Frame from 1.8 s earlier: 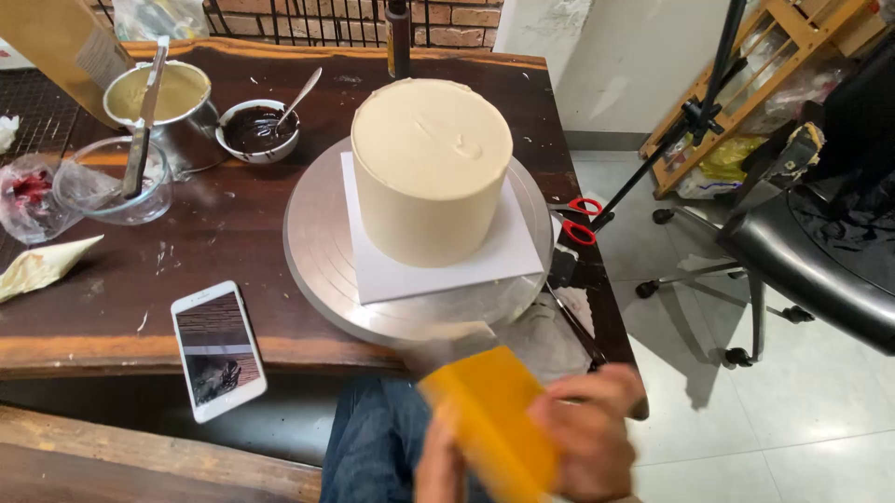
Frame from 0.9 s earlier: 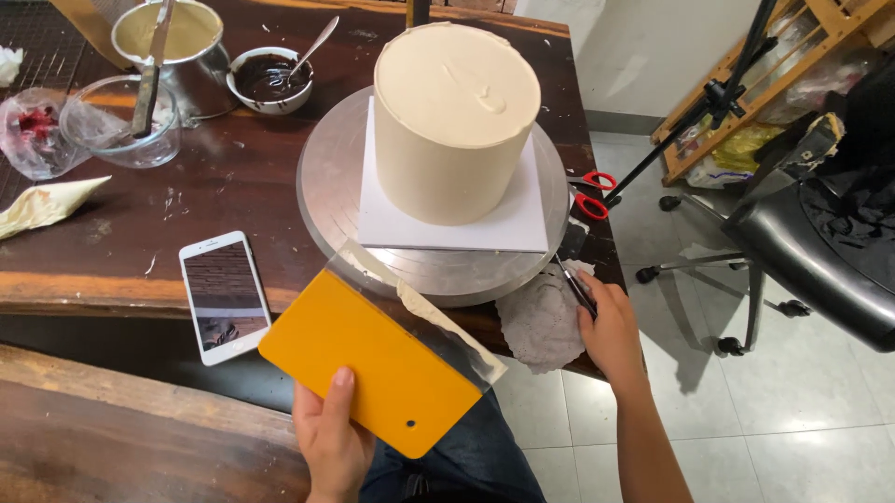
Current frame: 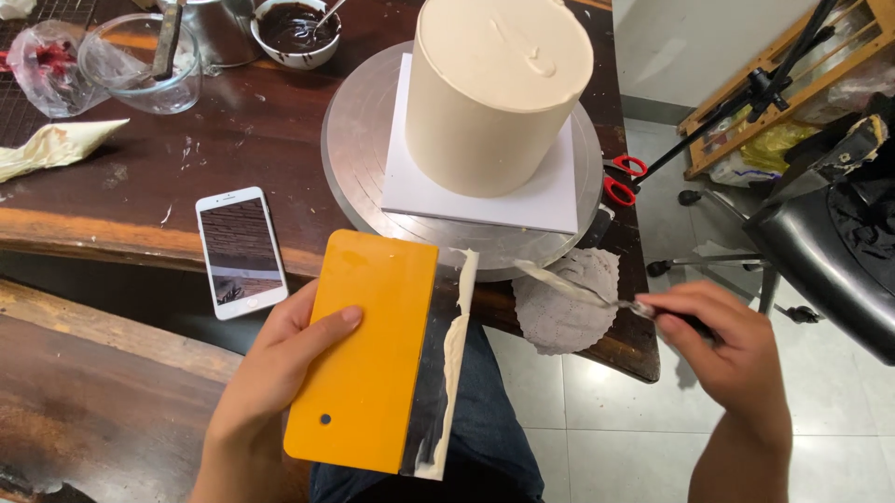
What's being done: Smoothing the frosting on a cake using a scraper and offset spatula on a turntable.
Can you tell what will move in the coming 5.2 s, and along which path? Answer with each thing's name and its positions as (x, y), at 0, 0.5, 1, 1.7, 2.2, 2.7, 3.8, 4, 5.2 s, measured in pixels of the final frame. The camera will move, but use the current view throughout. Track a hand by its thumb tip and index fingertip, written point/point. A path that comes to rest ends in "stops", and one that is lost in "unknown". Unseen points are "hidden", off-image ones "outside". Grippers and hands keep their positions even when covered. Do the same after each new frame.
yellow cake scraper: (380, 355) (368, 346) (360, 340) (351, 322) (316, 273) (357, 343) (359, 346) (361, 347) (424, 370)
small black-handled offset spatula: (618, 303) (570, 280) (560, 276) (524, 314) (557, 344) (616, 231) (613, 223) (633, 221) (622, 217)
round metal turntable: (461, 158) (461, 158) (461, 158) (461, 158) (461, 158) (467, 181) (466, 192) stops
cream-frosted cake on white board: (495, 91) (495, 91) (495, 91) (495, 91) (495, 91) (510, 112) (516, 124) stops
left hand: (352, 314)/(368, 303) (345, 299)/(362, 292) (334, 295)/(350, 289) (322, 282)/(340, 270) (269, 272)/(294, 262) (322, 310)/(356, 273) (325, 314)/(358, 277) (329, 315)/(359, 278) (383, 345)/(407, 332)
right hand: (658, 325)/(646, 302) (615, 299)/(610, 278) (605, 294)/(597, 274) (573, 320)/(564, 304) (615, 338)/(608, 316) (649, 244)/(659, 236) (657, 237)/(662, 235) (674, 236)/(681, 237) (674, 240)/(674, 238)

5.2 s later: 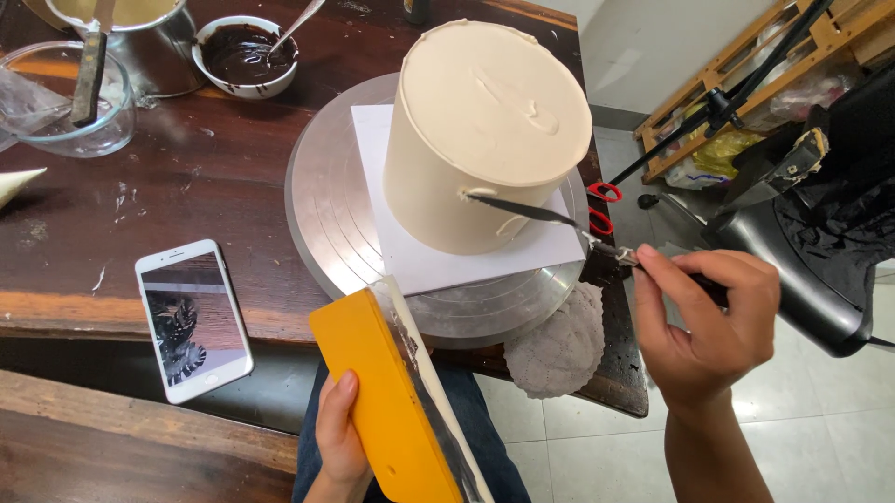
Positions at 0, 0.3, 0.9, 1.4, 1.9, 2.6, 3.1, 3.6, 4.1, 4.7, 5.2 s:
yellow cake scraper: (397, 398) (402, 401) (417, 408) (437, 413) (440, 413) (450, 415) (446, 414) (450, 415) (461, 415) (475, 418) (479, 419)
small black-handled offset spatula: (594, 243) (596, 242) (592, 249) (588, 252) (575, 272) (576, 259) (590, 252) (578, 258) (567, 262) (562, 264) (556, 269)
left hand: (351, 376)/(377, 358) (357, 378)/(383, 360) (371, 384)/(396, 363) (394, 390)/(418, 378) (397, 390)/(419, 373) (409, 393)/(433, 373) (407, 393)/(429, 373) (409, 389)/(432, 376) (421, 391)/(442, 377) (438, 395)/(457, 382) (441, 398)/(458, 386)
right hand: (643, 257)/(644, 258) (647, 257)/(645, 259) (641, 264)/(637, 265) (634, 267)/(633, 264) (622, 281)/(622, 282) (623, 276)/(624, 269) (637, 268)/(639, 265) (623, 274)/(625, 267) (615, 283)/(616, 272) (606, 287)/(607, 273) (604, 291)/(605, 278)

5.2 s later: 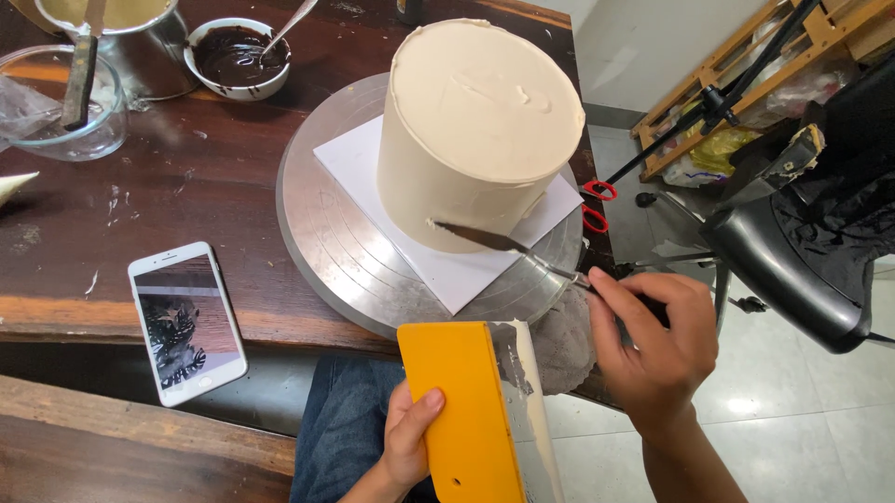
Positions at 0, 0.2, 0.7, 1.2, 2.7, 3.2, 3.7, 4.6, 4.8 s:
yellow cake scraper: (475, 419) (478, 421) (479, 420) (484, 421) (472, 430) (462, 427) (451, 427) (469, 434) (439, 429)
small black-handled offset spatula: (550, 268) (557, 259) (542, 276) (555, 260) (549, 272) (548, 261) (552, 258) (562, 256) (564, 246)
left hand: (437, 398)/(454, 386) (439, 399)/(455, 390) (440, 400)/(456, 389) (446, 400)/(460, 393) (434, 415)/(445, 416) (423, 414)/(438, 410) (412, 417)/(428, 407) (432, 429)/(450, 387) (401, 420)/(413, 413)
right hand: (597, 290)/(598, 277) (601, 281)/(602, 268) (587, 295)/(588, 281) (602, 282)/(601, 269) (593, 292)/(594, 280) (593, 282)/(593, 268) (596, 277)/(596, 265) (611, 276)/(612, 265) (615, 268)/(614, 259)

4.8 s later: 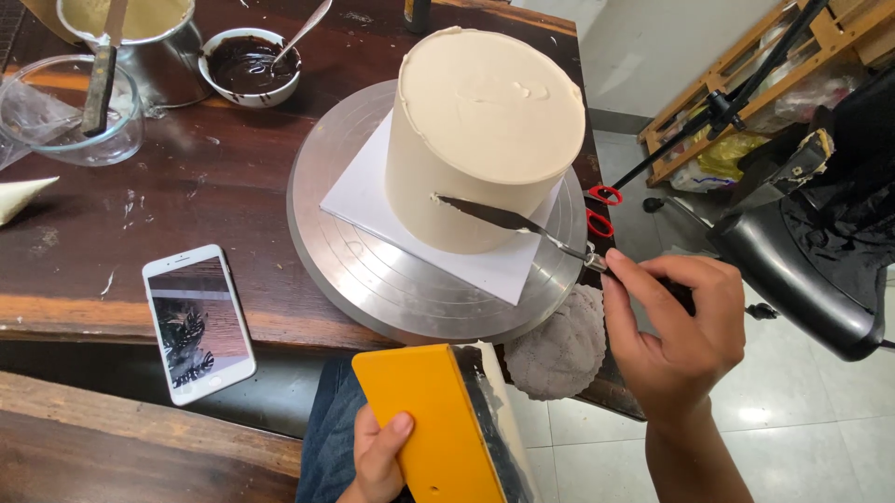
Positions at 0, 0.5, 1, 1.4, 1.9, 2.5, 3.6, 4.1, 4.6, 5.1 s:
yellow cake scraper: (442, 430) (470, 435) (486, 438) (481, 439) (478, 439) (493, 437) (489, 439) (485, 439) (476, 438) (474, 438)
small black-handled offset spatula: (565, 247) (559, 251) (557, 265) (558, 259) (564, 255) (548, 271) (568, 237) (575, 237) (554, 253) (568, 237)
left hand: (404, 421)/(415, 414) (431, 424)/(445, 418) (448, 429)/(459, 421) (446, 433)/(469, 382) (445, 431)/(465, 376) (454, 431)/(478, 384) (452, 435)/(476, 382) (449, 434)/(475, 384) (442, 434)/(465, 382) (440, 433)/(463, 382)
right hand: (615, 270)/(614, 260) (608, 271)/(606, 261) (602, 288)/(603, 273) (603, 281)/(602, 267) (612, 275)/(612, 264) (591, 288)/(593, 276) (614, 258)/(615, 248) (620, 258)/(623, 250) (603, 270)/(601, 259) (615, 254)/(615, 247)

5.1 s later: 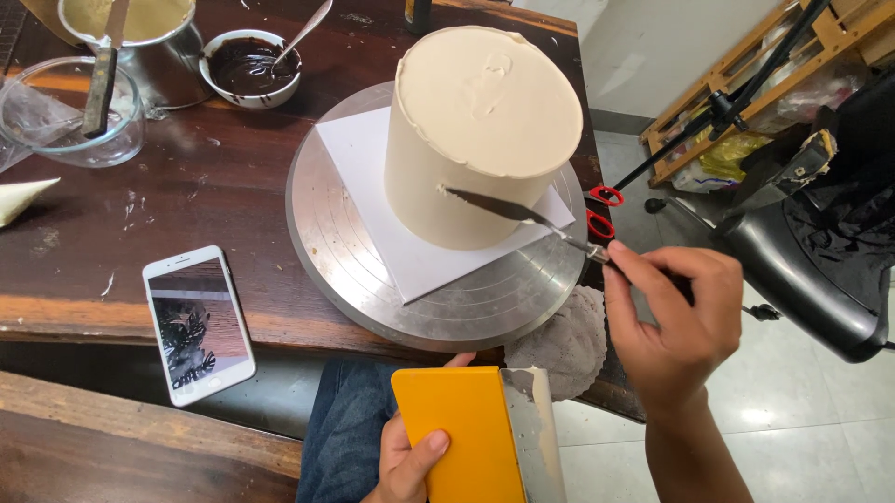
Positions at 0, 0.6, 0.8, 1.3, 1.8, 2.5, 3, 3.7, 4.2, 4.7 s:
yellow cake scraper: (477, 442) (492, 443) (483, 441) (499, 442) (483, 439) stops
small black-handled offset spatula: (569, 240) (563, 240) (559, 244) (560, 246) (562, 242) (572, 236) (550, 263) (543, 263) (573, 236) (567, 242)
left hand: (443, 437)/(466, 385) (454, 438)/(478, 389) (448, 437)/(469, 383) (461, 437)/(482, 383) (450, 435)/(468, 379) (452, 435)/(470, 381) (449, 434)/(469, 381) (450, 436)/(471, 384) (459, 439)/(482, 398) (454, 437)/(476, 382)
right hand: (616, 257)/(617, 251) (611, 260)/(610, 252) (606, 263)/(606, 255) (608, 266)/(607, 259) (609, 263)/(608, 255) (615, 255)/(615, 246) (591, 281)/(591, 269) (583, 282)/(583, 268) (616, 257)/(620, 245) (610, 264)/(610, 254)

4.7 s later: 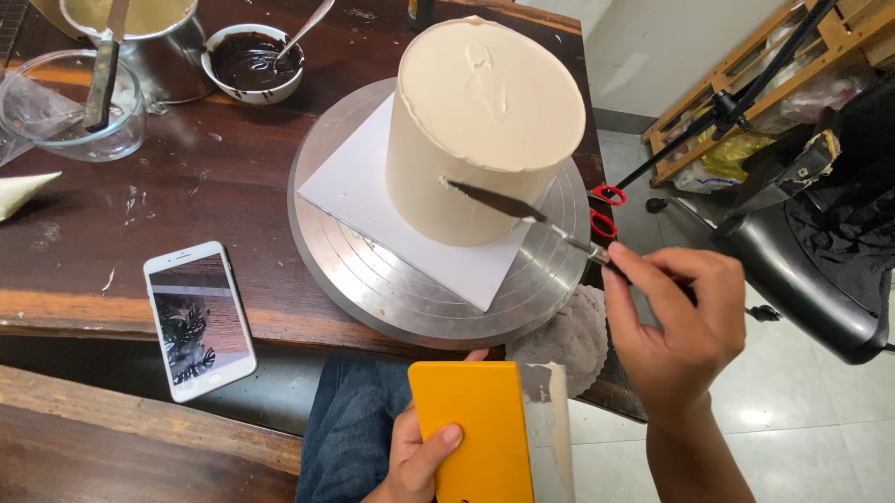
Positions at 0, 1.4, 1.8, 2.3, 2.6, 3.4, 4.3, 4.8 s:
small black-handled offset spatula: (572, 240) (566, 233) (552, 257) (576, 230) (564, 249) (549, 253) (551, 260) (659, 235)
left hand: (456, 434)/(479, 380) (448, 426)/(457, 417) (457, 426)/(472, 406) (457, 426)/(478, 377) (457, 428)/(479, 379) (461, 430)/(483, 381) (466, 432)/(489, 387) (456, 431)/(476, 375)
right hand: (615, 263)/(615, 253) (610, 255)/(610, 243) (596, 277)/(593, 263) (620, 254)/(621, 241) (609, 268)/(607, 256) (593, 271)/(591, 259) (596, 280)/(594, 266) (670, 275)/(693, 259)

